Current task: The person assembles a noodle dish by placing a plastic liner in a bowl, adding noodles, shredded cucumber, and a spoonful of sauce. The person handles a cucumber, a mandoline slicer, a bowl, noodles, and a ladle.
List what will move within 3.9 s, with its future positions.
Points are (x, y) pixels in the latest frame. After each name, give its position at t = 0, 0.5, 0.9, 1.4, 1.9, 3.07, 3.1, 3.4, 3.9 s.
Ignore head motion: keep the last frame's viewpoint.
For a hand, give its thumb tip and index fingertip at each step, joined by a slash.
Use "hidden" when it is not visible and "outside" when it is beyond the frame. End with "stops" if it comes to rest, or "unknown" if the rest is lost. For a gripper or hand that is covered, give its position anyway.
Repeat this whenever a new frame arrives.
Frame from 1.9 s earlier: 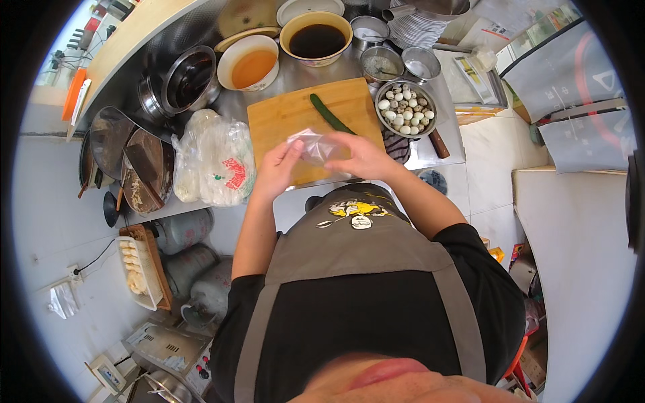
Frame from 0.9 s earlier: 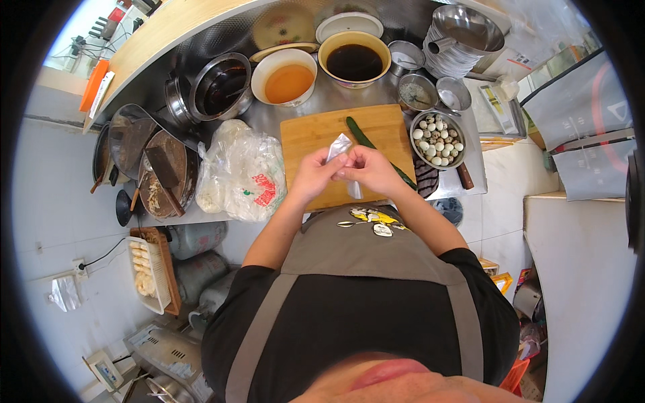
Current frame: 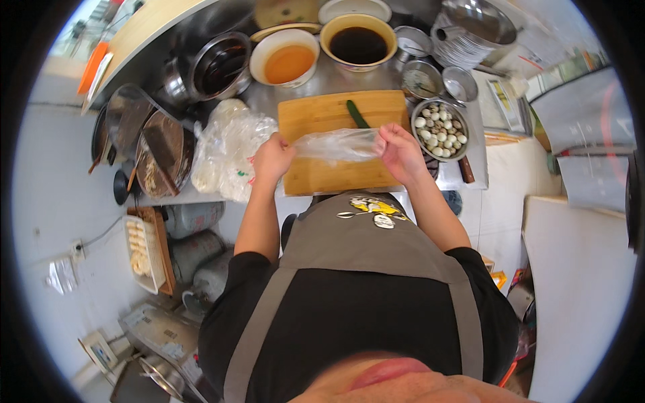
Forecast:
small clear plastic bag: (338, 145) (342, 147) (335, 121) (349, 114) (357, 110) (361, 94) (361, 93) (364, 93) (368, 93)
left hand: (294, 152)/(286, 144) (305, 145)/(297, 141) (293, 141)/(288, 139) (302, 114)/(308, 118) (340, 92)/(342, 96) (331, 84)/(336, 85) (331, 84)/(335, 85) (335, 83)/(339, 83) (342, 83)/(345, 83)
right hand: (381, 128)/(382, 133) (383, 133)/(381, 120) (375, 141)/(373, 134) (391, 101)/(385, 102) (372, 111)/(369, 99) (439, 87)/(438, 84) (440, 87)/(438, 84) (444, 96)/(442, 90) (467, 103)/(463, 100)

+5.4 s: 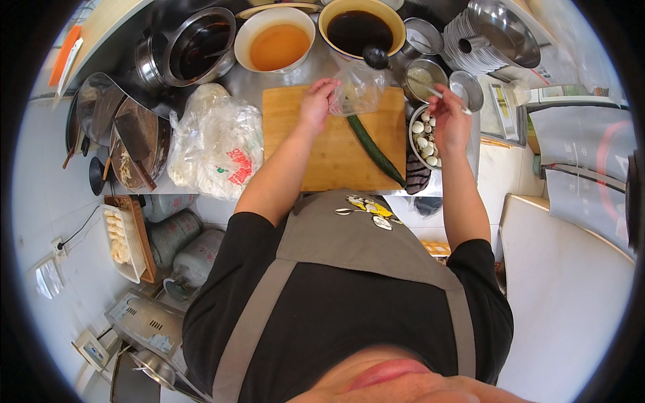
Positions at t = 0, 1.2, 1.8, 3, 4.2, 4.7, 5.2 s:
small clear plastic bag: (357, 91) (357, 87) (359, 92) (357, 89) (286, 100) stops
small black ladle with metal handle: (377, 58) (366, 42) (361, 78) (366, 44) (300, 87) (275, 46) (272, 58)
left hand: (333, 82)/(337, 81) (333, 80)/(337, 79) (338, 79)/(341, 80) (335, 77)/(337, 78) (257, 89)/(262, 88) (260, 95)/(264, 93) (260, 95)/(263, 93)
right hand: (447, 93)/(437, 86) (421, 55)/(414, 51) (409, 103)/(403, 93) (431, 64)/(422, 58) (350, 110)/(342, 100) (340, 50)/(335, 45) (324, 48)/(319, 47)

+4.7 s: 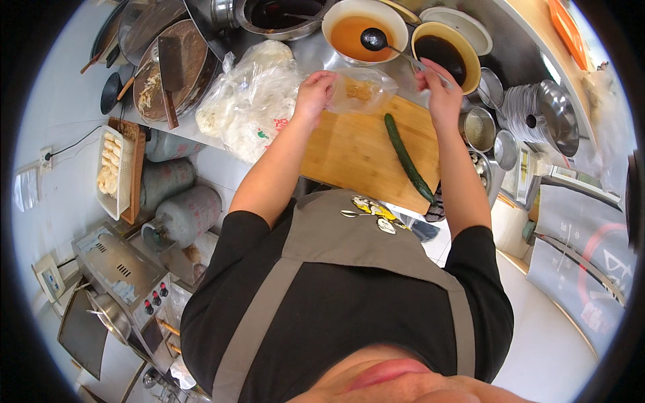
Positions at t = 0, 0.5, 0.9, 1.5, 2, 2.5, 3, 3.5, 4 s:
small clear plastic bag: (361, 91) (362, 90) (363, 91) (358, 92) (361, 91) (360, 86) (397, 99) (461, 129) (465, 134)
small black ladle with metal handle: (375, 39) (354, 46) (366, 47) (359, 80) (360, 53) (363, 59) stops
left hand: (334, 76)/(336, 76) (334, 76)/(337, 76) (337, 75)/(339, 73) (332, 71)/(336, 69) (338, 77)/(340, 78) (332, 75)/(327, 57) (388, 59)/(409, 55) (436, 54)/(496, 56) (415, 86)/(426, 82)
right hand: (428, 72)/(423, 64) (407, 60)/(401, 57) (433, 66)/(426, 62) (403, 125)/(397, 113) (402, 58)/(402, 57) (390, 76)/(394, 76) (420, 117)/(440, 93) (434, 113)/(434, 110) (470, 144)/(461, 141)

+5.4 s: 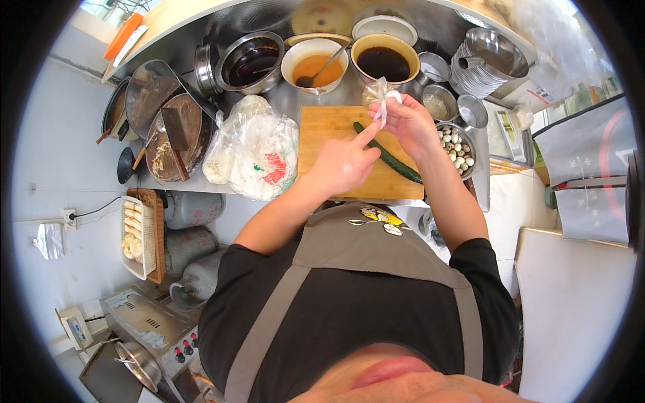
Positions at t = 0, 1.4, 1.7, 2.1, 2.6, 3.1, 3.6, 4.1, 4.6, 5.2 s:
small clear plastic bag: (379, 97) (372, 128) (368, 125) (362, 119) (365, 137) (372, 137) (369, 138) (372, 127) (370, 124) (373, 106)
left hand: (361, 163)/(370, 158) (369, 128)/(369, 113) (365, 126)/(362, 114) (360, 119)/(352, 112) (365, 130)/(360, 120) (365, 136)/(365, 124) (370, 128)/(368, 119) (370, 122)/(367, 112) (367, 122)/(368, 102) (376, 121)/(376, 107)
right hand: (390, 98)/(387, 99) (384, 122)/(372, 125) (379, 121)/(374, 121) (369, 131)/(365, 130) (372, 138)/(372, 128) (377, 130)/(379, 129) (380, 138)/(381, 130) (385, 116)/(386, 110) (383, 109)/(380, 112) (388, 90)/(388, 93)

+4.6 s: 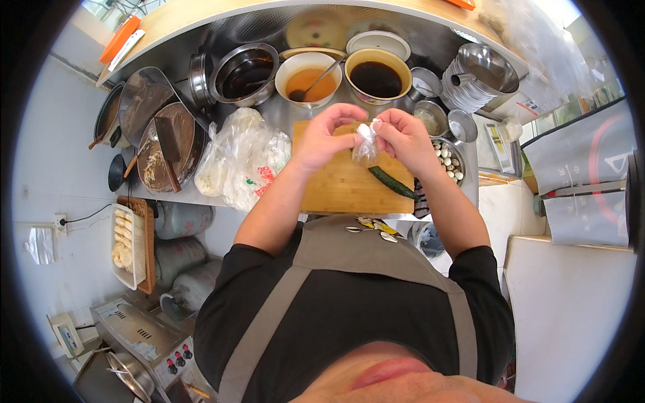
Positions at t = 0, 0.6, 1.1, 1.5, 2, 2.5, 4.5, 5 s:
small clear plastic bag: (365, 143) (365, 125) (361, 161) (384, 152) (395, 159) stops
clear plastic liner bag: hidden hidden hidden hidden hidden (552, 103) (394, 162) (417, 175)
left hand: (361, 141)/(363, 120) (369, 138)/(370, 125) (355, 163)/(360, 158) (372, 157)/(374, 154) (387, 155)/(387, 147) (362, 142)/(359, 142) (385, 146)/(394, 143) (399, 153)/(394, 148)
right hand: (377, 128)/(374, 130) (382, 109)/(382, 111) (371, 161)/(372, 166) (397, 161)/(393, 154) (484, 188)/(485, 181) (565, 105)/(562, 106) (411, 180)/(406, 161) (423, 166)/(430, 171)

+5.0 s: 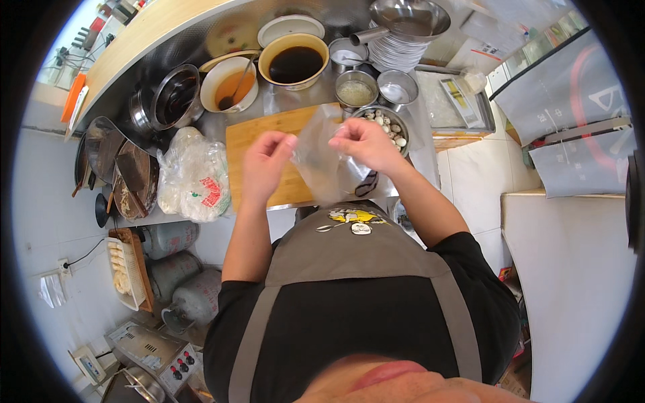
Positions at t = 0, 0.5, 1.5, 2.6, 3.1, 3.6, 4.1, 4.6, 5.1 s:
clear plastic liner bag: (324, 156) (331, 142) (290, 171) (282, 160) (291, 169) (287, 179) (274, 186) (231, 210) (216, 213)
steel saucepan with handle: (409, 16) (409, 16) (409, 16) (449, 100) (440, 97) stops
white shallow bowl: hidden hidden hidden (393, 27) (393, 27) (396, 27) (417, 22) (344, 114) (273, 165)
left hand: (295, 139)/(294, 134) (286, 162)/(277, 158) (280, 199)/(274, 201) (257, 177)/(249, 183) (265, 188)/(258, 193) (267, 199)/(261, 205) (259, 204)/(254, 209) (212, 222)/(209, 224) (194, 215)/(191, 214)
right hand: (330, 144)/(341, 147) (378, 116)/(376, 118) (361, 84)/(355, 88) (446, 135)/(446, 137) (435, 135)/(436, 143) (411, 39)/(418, 60) (436, 11)/(447, 17) (369, 120)/(368, 127) (288, 168)/(300, 180)

